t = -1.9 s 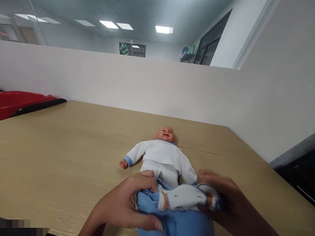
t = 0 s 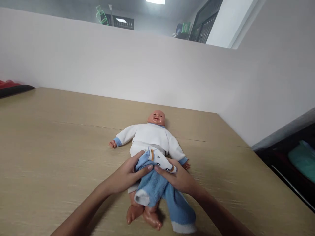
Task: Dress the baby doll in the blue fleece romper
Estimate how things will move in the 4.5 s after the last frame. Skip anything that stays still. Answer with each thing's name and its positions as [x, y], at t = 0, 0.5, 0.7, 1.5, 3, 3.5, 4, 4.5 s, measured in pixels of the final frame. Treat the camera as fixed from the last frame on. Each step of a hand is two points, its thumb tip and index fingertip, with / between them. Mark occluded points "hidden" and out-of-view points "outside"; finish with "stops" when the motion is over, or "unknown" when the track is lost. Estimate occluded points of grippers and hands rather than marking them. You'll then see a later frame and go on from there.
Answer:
blue fleece romper: [158, 185] [151, 184] [149, 186] [138, 219] [143, 211] [148, 213] [148, 200] [138, 177]
left hand: [153, 165]/[154, 159] [144, 202]/[153, 179] [140, 192]/[150, 179] [127, 224]/[137, 202] [127, 201]/[132, 181] [132, 200]/[132, 186] [125, 199]/[129, 184] [128, 154]/[133, 154]
right hand: [154, 167]/[151, 165] [155, 175]/[152, 170] [149, 178]/[145, 177] [145, 229]/[147, 193] [145, 207]/[141, 191] [150, 203]/[139, 189] [142, 187]/[136, 177] [148, 163]/[141, 151]

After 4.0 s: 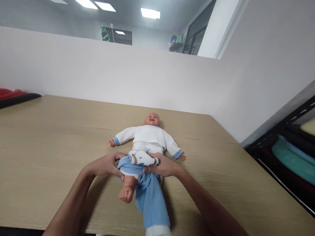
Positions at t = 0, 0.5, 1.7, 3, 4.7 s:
blue fleece romper: [147, 182] [138, 165] [144, 164] [153, 172] [156, 182]
left hand: [128, 181]/[130, 172] [130, 145]/[134, 148] [139, 148]/[143, 145] [148, 178]/[154, 162] [157, 177]/[159, 174]
right hand: [142, 170]/[137, 165] [146, 152]/[140, 144] [157, 158]/[158, 159] [161, 168]/[155, 157] [162, 176]/[162, 166]

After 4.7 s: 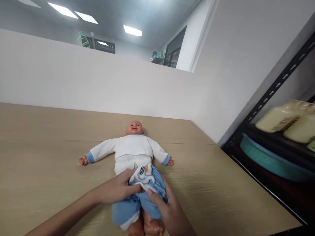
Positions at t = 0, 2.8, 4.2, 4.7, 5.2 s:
blue fleece romper: [143, 195] [157, 209] [157, 196] [153, 190] [153, 186]
left hand: [144, 189]/[146, 186] [155, 203]/[156, 190] unknown
right hand: [149, 187]/[149, 175] [162, 218]/[165, 216] [167, 178]/[164, 179] [158, 192]/[163, 172] [165, 178]/[163, 170]

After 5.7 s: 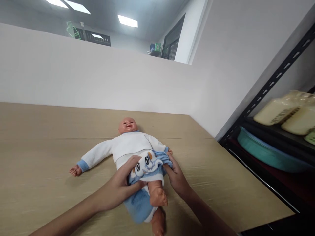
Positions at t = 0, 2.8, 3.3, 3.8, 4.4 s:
blue fleece romper: [146, 178] [136, 157] [136, 160] [137, 165] [131, 163]
baby doll: [133, 151] [133, 144] [134, 148] [135, 152] [128, 150]
left hand: [147, 181]/[149, 161] [117, 157]/[120, 155] unknown

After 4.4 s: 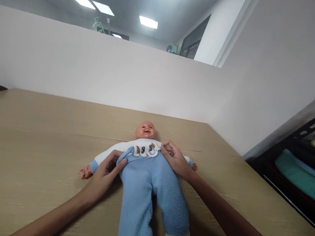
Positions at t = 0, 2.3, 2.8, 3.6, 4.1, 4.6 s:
left hand: [126, 159]/[127, 162] [124, 142]/[121, 144] unknown
right hand: [162, 148]/[162, 150] [126, 146]/[127, 145] [132, 142]/[132, 140] [145, 141]/[147, 138] [160, 155]/[161, 160] [174, 165]/[169, 164]

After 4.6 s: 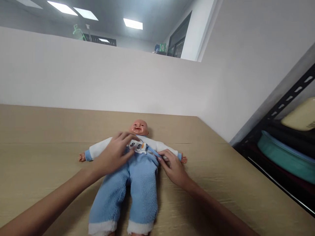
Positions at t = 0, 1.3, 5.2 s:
blue fleece romper: [133, 176] [129, 175] [124, 190]
left hand: [135, 147]/[139, 144] [157, 143]/[158, 145] [143, 126]/[138, 117]
right hand: [160, 159]/[156, 158] [153, 157]/[145, 147] [149, 166]/[151, 158]

